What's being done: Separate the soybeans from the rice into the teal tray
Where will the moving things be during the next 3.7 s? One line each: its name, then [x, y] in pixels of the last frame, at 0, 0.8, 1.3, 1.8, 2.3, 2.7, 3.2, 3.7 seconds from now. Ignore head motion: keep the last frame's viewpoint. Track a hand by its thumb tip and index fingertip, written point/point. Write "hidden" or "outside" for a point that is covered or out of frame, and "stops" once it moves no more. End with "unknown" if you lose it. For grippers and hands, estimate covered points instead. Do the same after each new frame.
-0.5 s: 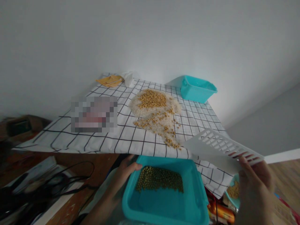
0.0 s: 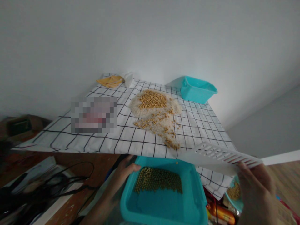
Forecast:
white slotted plastic scraper: [218, 159] [212, 153] [217, 156] [218, 153] [213, 156] [220, 152] [213, 152] [215, 151]
teal tray with soybeans: [163, 193] [154, 193] stops
left hand: [139, 165]/[142, 157] [128, 168]/[134, 158] [129, 168]/[135, 159] [130, 169]/[136, 160] stops
right hand: [238, 161]/[237, 155] [230, 157]/[230, 152] [238, 163]/[236, 157] [236, 162]/[238, 153] [231, 162]/[232, 152] [238, 160]/[240, 153] [230, 160]/[231, 152] [231, 158]/[235, 150]

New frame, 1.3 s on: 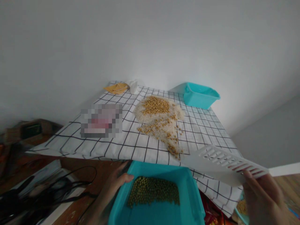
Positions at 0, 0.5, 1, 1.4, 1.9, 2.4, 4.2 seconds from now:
white slotted plastic scraper: [222, 164] [223, 162] [218, 164] [224, 160] [218, 160] [220, 159] [219, 161]
right hand: [244, 172]/[242, 166] [242, 171]/[244, 162] [237, 171]/[237, 160] [244, 170]/[246, 161] [235, 169]/[237, 161] [237, 167]/[240, 158] [239, 170]/[240, 167]

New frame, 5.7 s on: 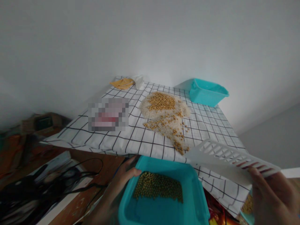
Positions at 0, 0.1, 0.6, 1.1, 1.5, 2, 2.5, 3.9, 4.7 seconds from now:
white slotted plastic scraper: [229, 161] [229, 160] [229, 159] [225, 159] [218, 162] [227, 161] [224, 158] [213, 154] [216, 151]
teal tray with soybeans: [163, 194] [163, 194] [162, 194] [160, 193] [161, 190] [160, 192] [160, 193] [155, 191] [156, 190]
left hand: [141, 169]/[149, 156] [140, 170]/[149, 156] [140, 170]/[146, 154] [137, 169]/[142, 157] [136, 169]/[140, 158] [136, 169]/[141, 157] [136, 169]/[141, 158] [132, 169]/[139, 157] [132, 169]/[139, 157]
right hand: [251, 168]/[252, 167] [251, 168]/[253, 167] [251, 169]/[251, 166] [245, 169]/[245, 165] [242, 170]/[240, 166] [250, 171]/[248, 165] [243, 169]/[244, 165] [232, 162]/[231, 159] [233, 161]/[236, 158]

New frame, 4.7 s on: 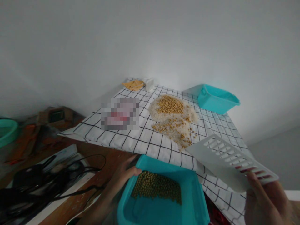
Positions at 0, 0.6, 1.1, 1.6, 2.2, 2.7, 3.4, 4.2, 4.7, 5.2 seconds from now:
white slotted plastic scraper: [227, 161] [225, 161] [224, 163] [220, 158] [214, 153] [206, 133] [194, 136] [197, 138] [203, 131] [216, 134]
teal tray with soybeans: [162, 194] [161, 194] [160, 194] [161, 195] [160, 195] [161, 195] [161, 195] [163, 197] [164, 198] [165, 200]
left hand: [140, 169]/[147, 159] [139, 169]/[146, 157] [139, 169]/[145, 158] [140, 168]/[146, 158] [139, 169]/[145, 157] [140, 169]/[146, 158] [142, 168]/[146, 155] [145, 168]/[147, 154] [146, 169]/[150, 156] [145, 173]/[152, 163]

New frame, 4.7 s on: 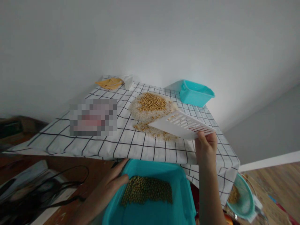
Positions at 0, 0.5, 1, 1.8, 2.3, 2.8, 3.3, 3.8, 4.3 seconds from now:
white slotted plastic scraper: [182, 125] [193, 127] [191, 129] [191, 129] [191, 130] [198, 129] [197, 139] [193, 138] [194, 139]
left hand: [128, 173]/[133, 158] [126, 177]/[134, 165] [125, 178]/[128, 158] [125, 171]/[132, 152] [124, 166]/[132, 154] [122, 166]/[132, 152] stops
right hand: [198, 131]/[197, 130] [209, 135]/[207, 132] [208, 137]/[207, 134] [208, 137]/[208, 136] [208, 138]/[207, 137] [213, 138]/[214, 135] [213, 141]/[213, 142] [208, 139]/[208, 138] [209, 139]/[209, 138]

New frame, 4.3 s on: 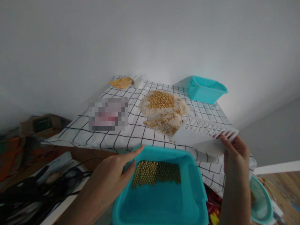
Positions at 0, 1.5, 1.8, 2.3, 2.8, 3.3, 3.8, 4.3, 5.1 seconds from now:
white slotted plastic scraper: [204, 136] [189, 133] [197, 127] [207, 132] [205, 133] [206, 135] [206, 135] [185, 134] [202, 133]
teal tray with soybeans: [160, 186] [161, 186] [161, 186] [161, 186] [160, 186] [160, 186] [163, 188] [166, 190] [163, 187]
right hand: [222, 136]/[221, 135] [201, 127]/[200, 127] [211, 126]/[210, 124] [220, 131]/[220, 129] [219, 132]/[219, 130] [220, 134]/[219, 131] [220, 132]/[220, 129] [200, 130]/[198, 129] [218, 132]/[218, 132]

